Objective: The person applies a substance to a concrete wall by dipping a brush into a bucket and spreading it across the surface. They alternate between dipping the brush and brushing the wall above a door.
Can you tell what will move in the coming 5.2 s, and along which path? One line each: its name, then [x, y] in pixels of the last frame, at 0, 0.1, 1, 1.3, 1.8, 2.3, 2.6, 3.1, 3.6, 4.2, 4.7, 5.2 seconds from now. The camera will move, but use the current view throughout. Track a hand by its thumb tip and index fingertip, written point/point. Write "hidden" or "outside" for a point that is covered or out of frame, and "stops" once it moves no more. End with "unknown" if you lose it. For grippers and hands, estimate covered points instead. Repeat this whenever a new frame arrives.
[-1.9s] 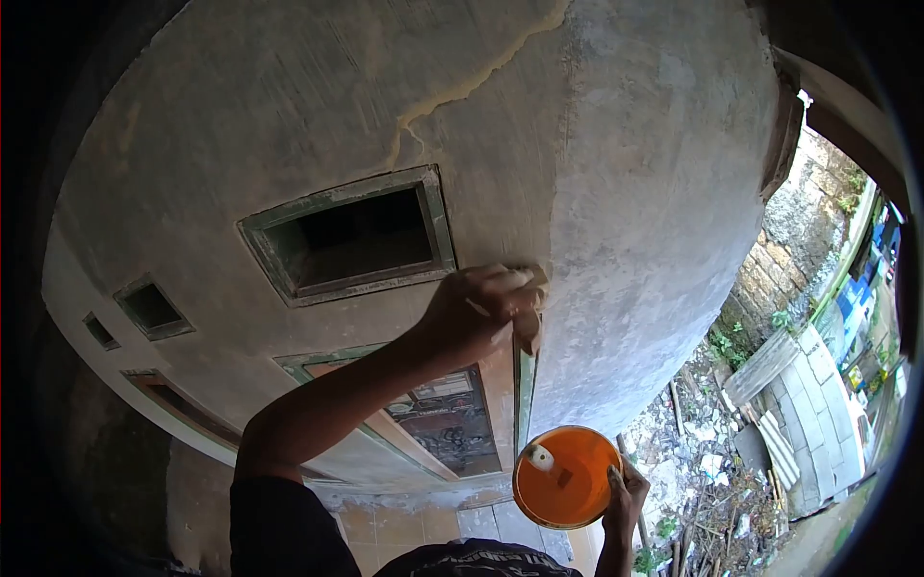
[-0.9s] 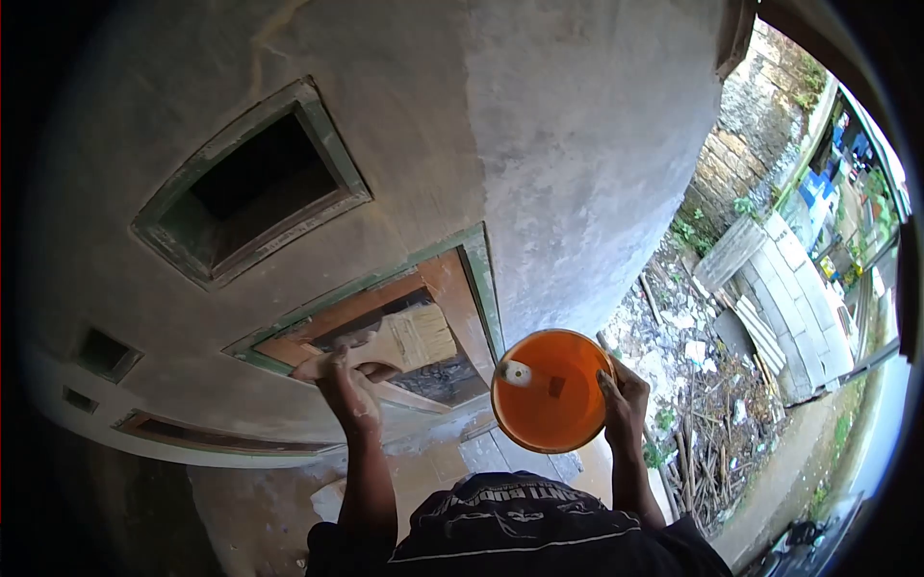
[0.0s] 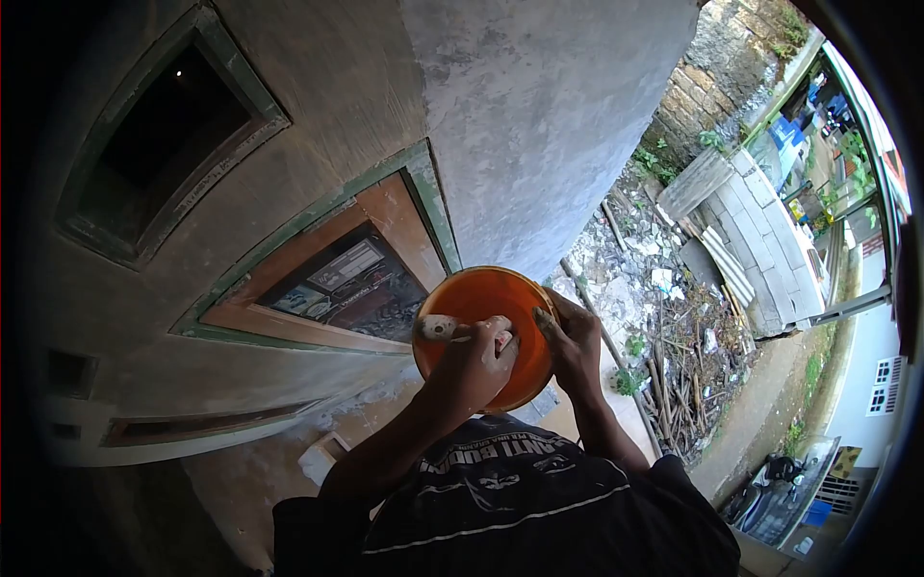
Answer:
wide wooden paintbrush: [491, 339] [470, 334] [364, 364] [370, 360] [390, 354] [396, 343] [392, 335] outside hidden hidden hidden hidden
orange plastic bucket: [487, 338] [494, 338] [503, 326] [503, 326] [515, 333] [523, 331] [525, 331] [535, 322] [542, 326] stops
left hand: [515, 340]/[506, 327] [488, 338]/[485, 333] [342, 362]/[336, 347] [346, 361]/[345, 350] [366, 354]/[365, 340] [382, 341]/[373, 329] [378, 337]/[366, 325] outside unknown
right hand: [537, 310]/[533, 292] [543, 309]/[538, 291] [556, 299]/[549, 283] [557, 299]/[549, 284] [566, 311]/[557, 296] [576, 309]/[564, 295] [576, 308]/[564, 297] [589, 303]/[576, 287] [595, 308]/[584, 290] stops

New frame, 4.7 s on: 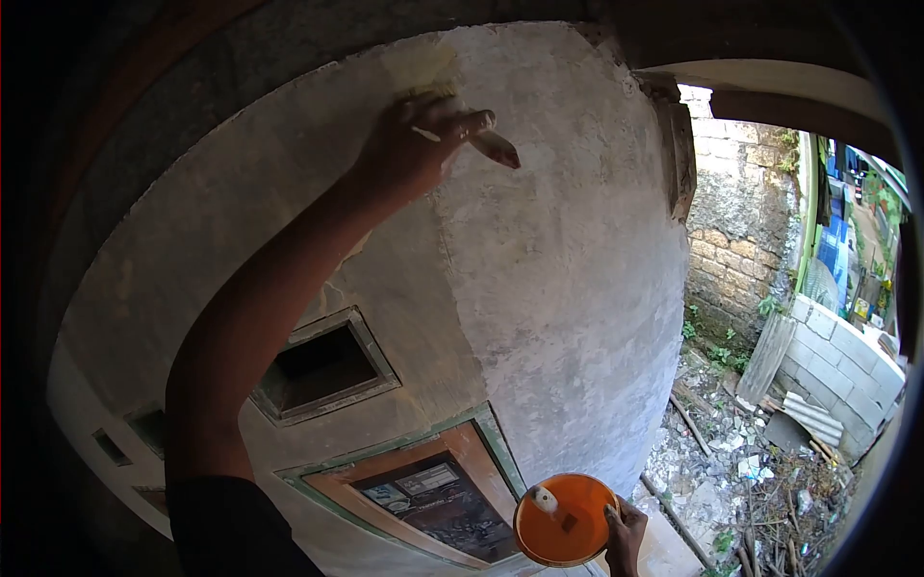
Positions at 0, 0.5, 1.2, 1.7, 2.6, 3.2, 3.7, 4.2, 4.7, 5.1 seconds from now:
wide wooden paintbrush: [455, 123] [462, 64] [483, 112] [471, 195] [397, 50] [478, 79] [528, 277] [435, 196] [532, 506] [536, 521]
orange plastic bucket: [566, 519] [564, 522] [562, 522] [562, 522] [560, 522] [559, 525] [564, 526] [553, 528] [540, 526] [526, 529]
left hand: [449, 122]/[484, 106] [464, 81]/[489, 61] [493, 122]/[513, 108] [490, 217]/[512, 197] [404, 72]/[404, 40] [479, 94]/[482, 63] [524, 284]/[544, 270] [426, 215]/[445, 197] [543, 520]/[536, 508] [551, 527]/[546, 516]

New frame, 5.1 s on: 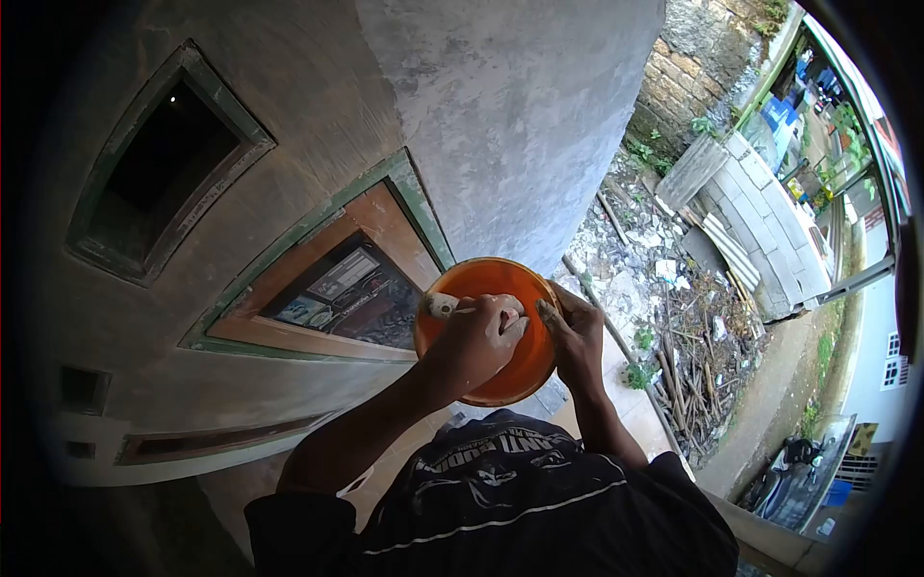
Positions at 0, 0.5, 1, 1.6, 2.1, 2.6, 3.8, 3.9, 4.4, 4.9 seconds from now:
wide wooden paintbrush: [498, 317] [403, 339] [365, 355] [331, 313] [408, 9] hidden outside [495, 39] outside hidden
orange plastic bucket: [488, 330] [512, 320] [493, 329] [504, 329] [523, 331] [530, 324] [528, 323] [529, 325] [540, 324] [538, 324]
left hand: [520, 325]/[509, 308] [352, 326]/[359, 328] [353, 350]/[337, 344] [319, 315]/[303, 309] [451, 50]/[447, 44] unknown
right hand: [541, 301]/[533, 283] [562, 294]/[555, 278] [542, 299]/[534, 282] [558, 301]/[546, 288] [577, 309]/[566, 291] [582, 304]/[573, 286] [581, 302]/[571, 286] [581, 306]/[573, 288] [591, 308]/[583, 290] [590, 309]/[582, 290]

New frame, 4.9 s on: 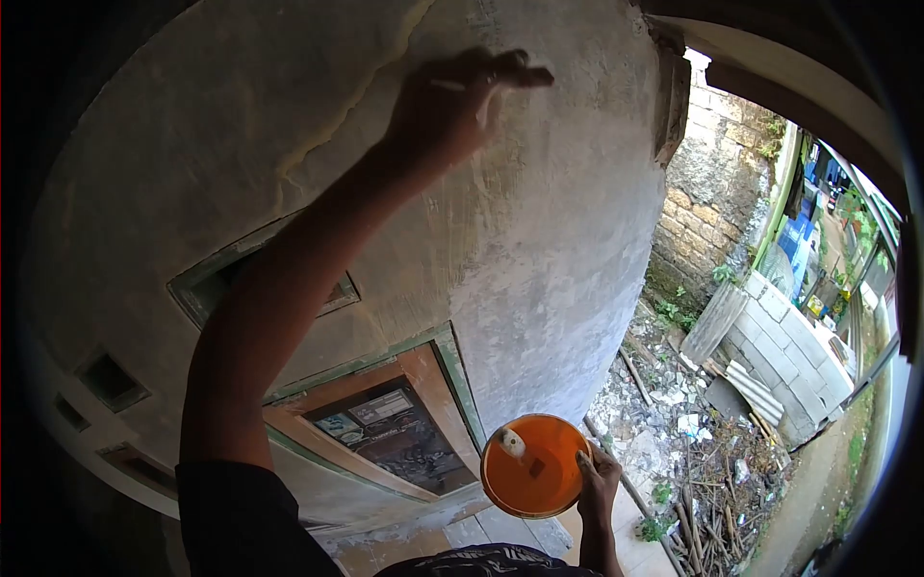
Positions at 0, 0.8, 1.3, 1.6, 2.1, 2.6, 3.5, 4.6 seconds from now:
wide wooden paintbrush: [484, 72] [483, 118] [468, 111] [484, 237] [428, 180] [479, 117] hidden outside
left hand: [502, 88]/[521, 77] [494, 125]/[517, 115] [472, 127]/[497, 113] [501, 254]/[506, 248] [440, 188]/[454, 178] [489, 130]/[507, 111] outside outside

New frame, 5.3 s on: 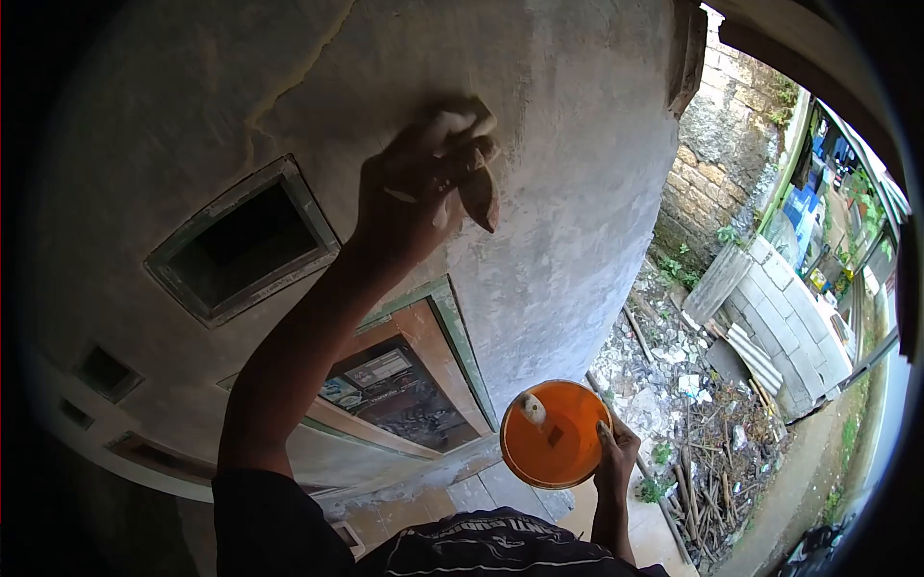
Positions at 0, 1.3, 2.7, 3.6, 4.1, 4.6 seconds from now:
wide wooden paintbrush: [468, 151] [522, 443] [432, 333] [496, 329] [464, 278] [476, 218]
orange plastic bucket: [556, 434] [509, 437] [550, 432] stops
left hand: [470, 179]/[491, 161] [536, 443]/[534, 439] [445, 335]/[438, 318] [499, 339]/[510, 333] [471, 291]/[489, 281] [491, 234]/[506, 224]
right hand: [599, 424]/[597, 407] [556, 420]/[554, 405] [596, 423]/[594, 405] stops

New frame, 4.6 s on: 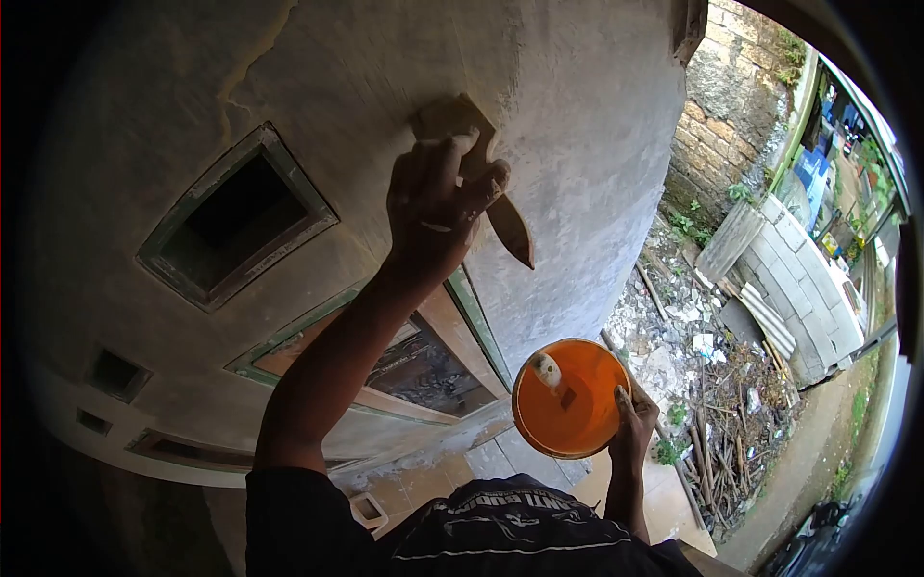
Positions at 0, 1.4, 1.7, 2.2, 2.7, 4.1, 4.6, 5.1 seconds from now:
wide wooden paintbrush: [472, 169] [529, 134] [540, 193] [501, 192] [402, 85] [488, 298] [476, 243] [490, 72]
left hand: [490, 185]/[505, 173] [547, 145]/[551, 146] [541, 195]/[562, 185] [512, 203]/[512, 201] [409, 92]/[414, 68] [492, 306]/[498, 297] [487, 250]/[486, 242] [495, 66]/[507, 54]

